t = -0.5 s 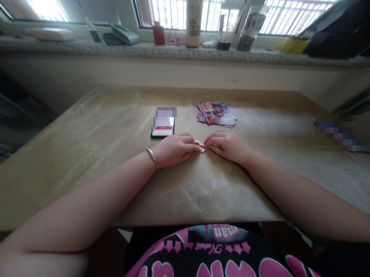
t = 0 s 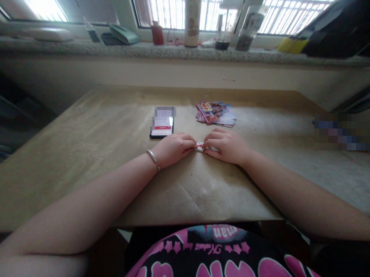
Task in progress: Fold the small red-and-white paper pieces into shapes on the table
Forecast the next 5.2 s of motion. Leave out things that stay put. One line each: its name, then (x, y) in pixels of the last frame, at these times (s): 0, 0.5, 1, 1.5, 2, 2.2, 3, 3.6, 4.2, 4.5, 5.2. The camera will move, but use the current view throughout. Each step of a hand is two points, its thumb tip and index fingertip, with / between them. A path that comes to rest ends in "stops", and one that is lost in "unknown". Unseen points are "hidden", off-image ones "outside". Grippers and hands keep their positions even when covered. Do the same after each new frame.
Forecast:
right hand: (205, 151)/(203, 149) (204, 150)/(204, 150) (207, 146)/(205, 148) (206, 144)/(203, 140) (206, 145)/(205, 142) (206, 146)/(203, 143) (202, 147)/(207, 149) (202, 147)/(202, 146) (207, 143)/(202, 142) (205, 144)/(201, 143) (204, 145)/(203, 147)

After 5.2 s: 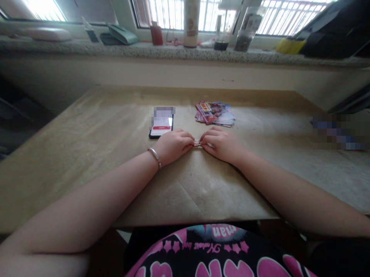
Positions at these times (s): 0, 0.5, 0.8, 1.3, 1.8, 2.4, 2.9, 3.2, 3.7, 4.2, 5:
small red-and-white folded paper: (197, 144) (198, 146) (198, 144) (198, 143) (197, 143) (195, 137) (195, 134) (196, 134) (195, 135) (195, 139) (195, 140)

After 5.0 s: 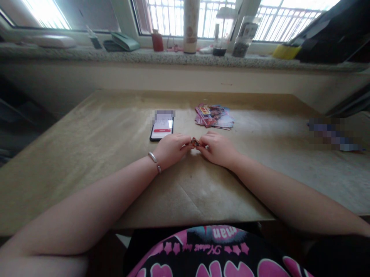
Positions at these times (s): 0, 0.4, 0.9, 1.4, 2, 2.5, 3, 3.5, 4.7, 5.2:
small red-and-white folded paper: (195, 143) (194, 143) (193, 144) (194, 148) (195, 151) (194, 150) (194, 149) (194, 148) (192, 143) (192, 140)
left hand: (193, 145)/(188, 149) (195, 144)/(194, 144) (195, 145)/(194, 147) (196, 149)/(195, 151) (197, 152)/(195, 155) (199, 151)/(196, 154) (198, 149)/(196, 151) (199, 150)/(196, 152) (197, 144)/(194, 146) (197, 143)/(194, 145)
right hand: (198, 147)/(202, 150) (197, 148)/(201, 150) (200, 143)/(197, 140) (198, 144)/(197, 142) (198, 149)/(199, 144) stops

